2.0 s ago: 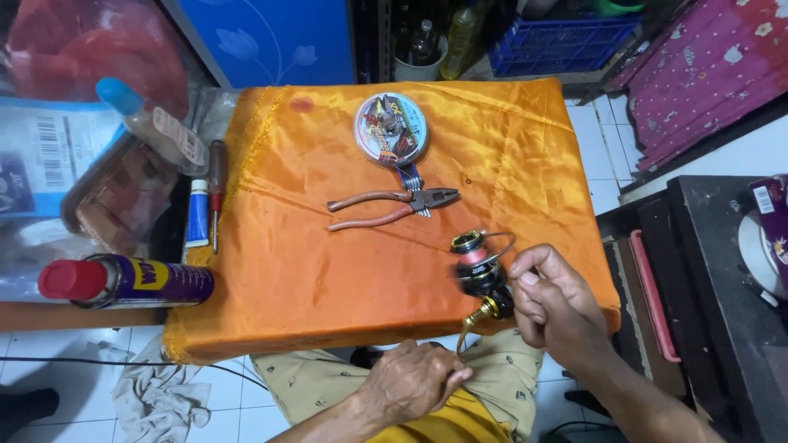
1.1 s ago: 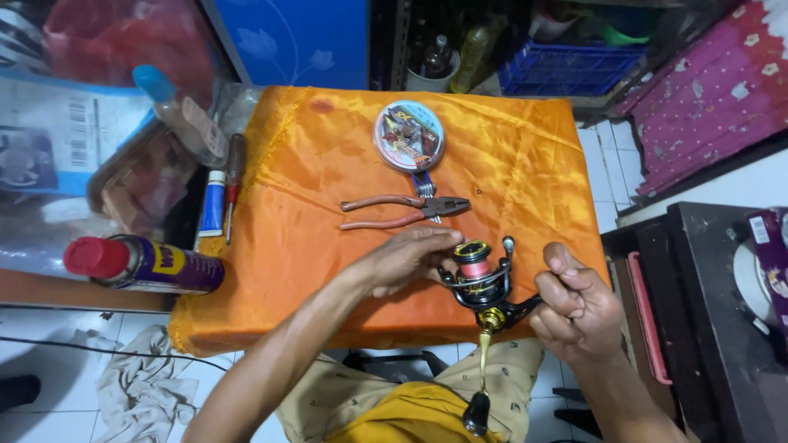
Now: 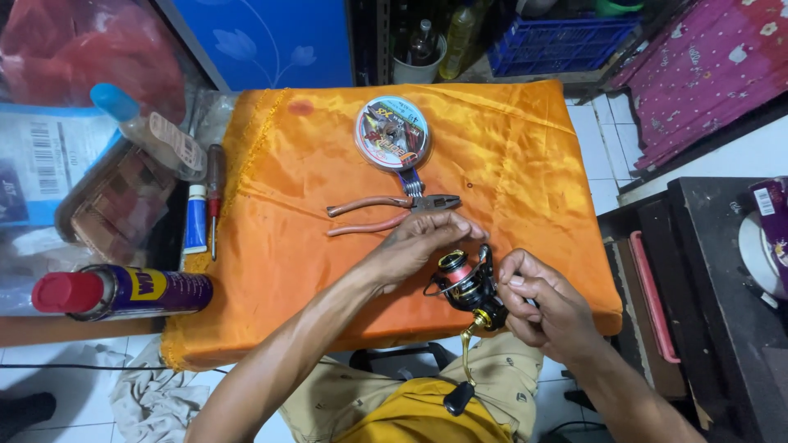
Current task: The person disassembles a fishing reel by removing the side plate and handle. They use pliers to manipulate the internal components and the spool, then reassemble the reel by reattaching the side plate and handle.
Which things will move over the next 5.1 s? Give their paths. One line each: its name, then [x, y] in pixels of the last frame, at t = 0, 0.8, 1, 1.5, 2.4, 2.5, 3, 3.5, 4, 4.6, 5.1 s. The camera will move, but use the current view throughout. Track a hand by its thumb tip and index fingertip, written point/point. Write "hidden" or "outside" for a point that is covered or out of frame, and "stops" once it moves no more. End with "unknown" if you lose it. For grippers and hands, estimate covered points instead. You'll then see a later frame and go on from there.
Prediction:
black and gold fishing reel: [470, 288] [491, 282] [491, 284] [472, 293] [455, 280] [450, 278] [425, 277] [421, 271] [432, 269] [422, 261] [386, 252]
left hand: [467, 227]/[479, 236] [507, 417]/[519, 414] [502, 410]/[492, 419] outside/[483, 428] [466, 353]/[466, 359] [464, 351]/[461, 358] [447, 362]/[442, 363] [448, 358]/[420, 342] [467, 348]/[436, 345] [448, 336]/[427, 332] [308, 278]/[355, 283]
right hand: [512, 279]/[503, 283] [532, 266]/[524, 268] [530, 265]/[519, 268] [515, 262]/[504, 266] [488, 245]/[480, 248] [483, 243]/[475, 248] [475, 246]/[464, 251] [461, 251]/[457, 258] [463, 252]/[460, 261] [458, 241]/[456, 251] [402, 269]/[399, 272]

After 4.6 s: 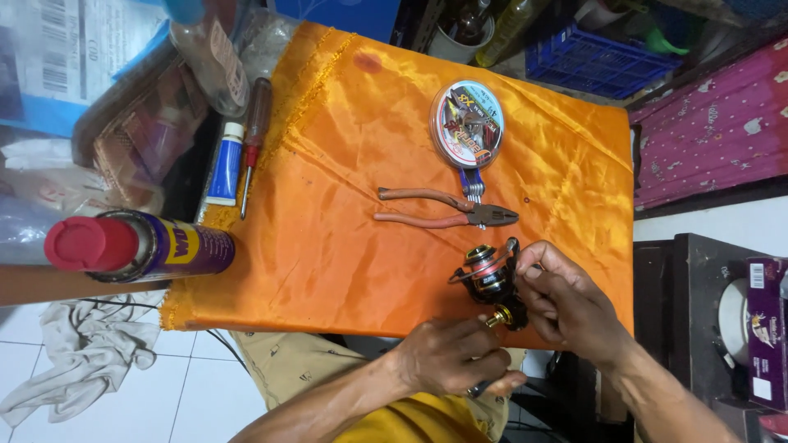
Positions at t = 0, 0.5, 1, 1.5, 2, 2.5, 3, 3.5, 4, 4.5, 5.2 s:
black and gold fishing reel: [491, 282] [461, 266] [471, 259] [451, 254] [407, 242] [404, 257] [369, 274] [362, 277] [409, 297] [415, 306] [440, 314]
red-handled pliers: [456, 212] [456, 212] [456, 212] [456, 212] [456, 212] [440, 211] [463, 164] [536, 218] [482, 215] [485, 219] [443, 204]
round fishing line spool on holder: [468, 123] [468, 123] [468, 123] [468, 123] [468, 123] [468, 123] [468, 123] [468, 123] [468, 123] [468, 123] [483, 131]
left hand: [526, 379]/[490, 364] [388, 285]/[419, 292] [455, 322]/[411, 239] [416, 270]/[400, 236] [389, 231]/[396, 215] [392, 250]/[391, 225] [352, 271]/[360, 246] [338, 281]/[354, 250] [394, 298]/[397, 258] [402, 305]/[404, 266] [431, 317]/[428, 270]
right hand: [528, 268]/[521, 277] [470, 286]/[463, 288] [477, 296]/[474, 290] [482, 307]/[471, 282] [459, 321]/[451, 280] [476, 235]/[477, 206] [507, 199]/[495, 178] [580, 219]/[570, 235] [523, 203]/[517, 203] [474, 237]/[468, 183] [421, 228]/[443, 176]

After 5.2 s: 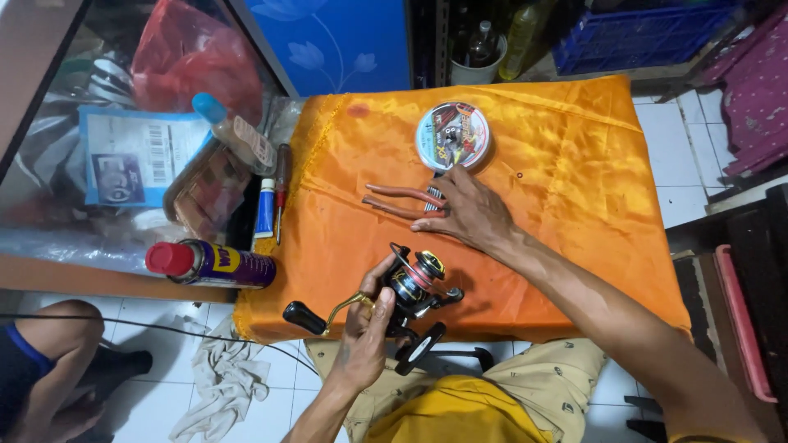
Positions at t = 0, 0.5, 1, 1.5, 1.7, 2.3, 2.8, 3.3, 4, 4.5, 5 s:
black and gold fishing reel: [409, 289] [397, 319] [395, 327] [391, 334] [393, 337] [392, 315] [405, 254] [398, 243] [367, 243] [364, 234] [361, 232]
left hand: [391, 288]/[401, 256] [376, 315]/[391, 286] [372, 327]/[387, 295] [367, 333]/[383, 299] [372, 336]/[390, 299] [362, 305]/[391, 274] [382, 241]/[410, 218] [373, 221]/[404, 207] [322, 216]/[359, 214] [329, 208]/[364, 219] [331, 206]/[363, 231]
right hand: [417, 230]/[429, 183] [468, 275]/[452, 239] [460, 307]/[443, 260] [441, 328]/[417, 286] [453, 342]/[413, 294] [435, 323]/[411, 276] [456, 292]/[434, 229] [470, 247]/[459, 211] [421, 259]/[397, 213] [420, 212]/[398, 213] [409, 248]/[406, 191]

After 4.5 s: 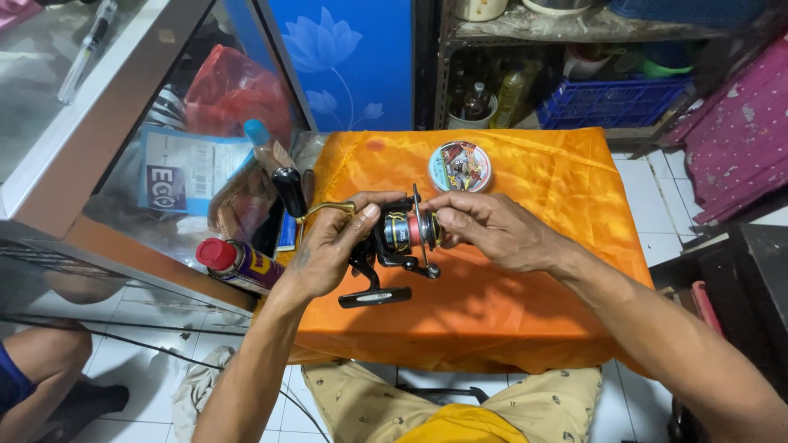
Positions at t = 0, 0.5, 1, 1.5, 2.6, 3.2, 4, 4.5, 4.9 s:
black and gold fishing reel: [395, 233] [393, 230] [419, 235] [416, 244] [396, 238] [383, 217] [384, 192] [390, 201] [390, 206]
left hand: [370, 207]/[394, 222] [372, 206]/[392, 232] [396, 213]/[426, 210] [382, 226]/[413, 219] [369, 214]/[397, 212] [345, 195]/[376, 190] [347, 165]/[368, 148] [355, 171]/[371, 146] [355, 180]/[380, 172]
right hand: [444, 213]/[423, 218] [437, 240]/[436, 192] [427, 349]/[413, 272] [421, 320]/[430, 289] [471, 253]/[445, 233] [422, 248]/[474, 170] [439, 211]/[435, 235] [424, 224]/[444, 234] [441, 218]/[460, 240]

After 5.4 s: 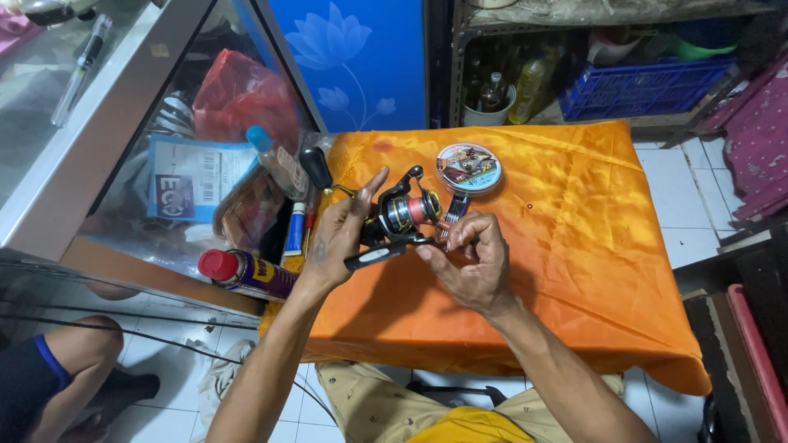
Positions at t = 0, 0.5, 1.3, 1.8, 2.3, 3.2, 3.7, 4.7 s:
black and gold fishing reel: [395, 215] [404, 241] [399, 239] [400, 241] [404, 244] [400, 234] [408, 229] [406, 220]
left hand: [366, 188]/[389, 180] [375, 219]/[396, 202] [374, 220]/[392, 224] [373, 217]/[398, 211] [381, 228]/[395, 203] [371, 205]/[391, 225] [376, 200]/[397, 218] [375, 192]/[396, 197]
right hand: [426, 246]/[463, 245] [521, 167]/[516, 179] [496, 176]/[511, 173] [474, 198]/[471, 184] [457, 232]/[453, 203] [442, 245]/[435, 209] [447, 240]/[439, 206] [444, 244]/[440, 233]

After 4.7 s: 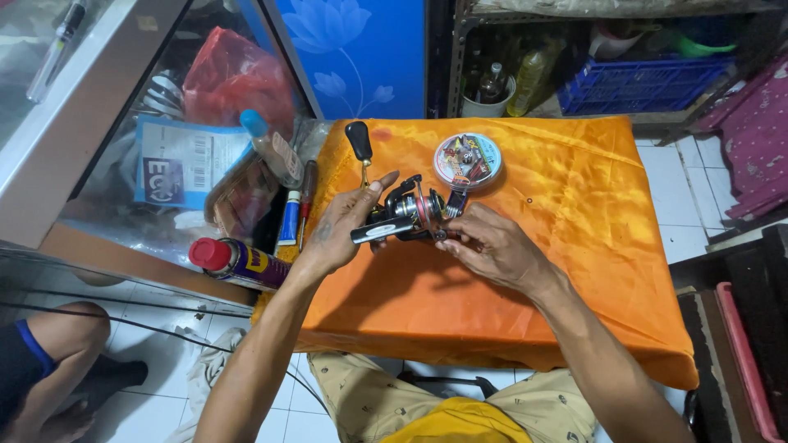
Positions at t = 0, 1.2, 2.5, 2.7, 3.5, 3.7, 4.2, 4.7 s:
black and gold fishing reel: [406, 214] [409, 211] [412, 223] [412, 223] [412, 230] [412, 229] [409, 236] [410, 238]
left hand: [375, 184]/[396, 189] [381, 184]/[394, 204] [387, 202]/[397, 201] [387, 205]/[397, 193] [390, 209]/[400, 192] [387, 212]/[399, 197] [383, 223]/[399, 202] [381, 228]/[397, 196]
right hand: [445, 239]/[441, 228] [450, 243]/[444, 229] [471, 235]/[464, 210] [469, 238]/[463, 212] [467, 243]/[461, 216] [464, 243]/[460, 217] [456, 256]/[449, 219] [441, 268]/[437, 220]

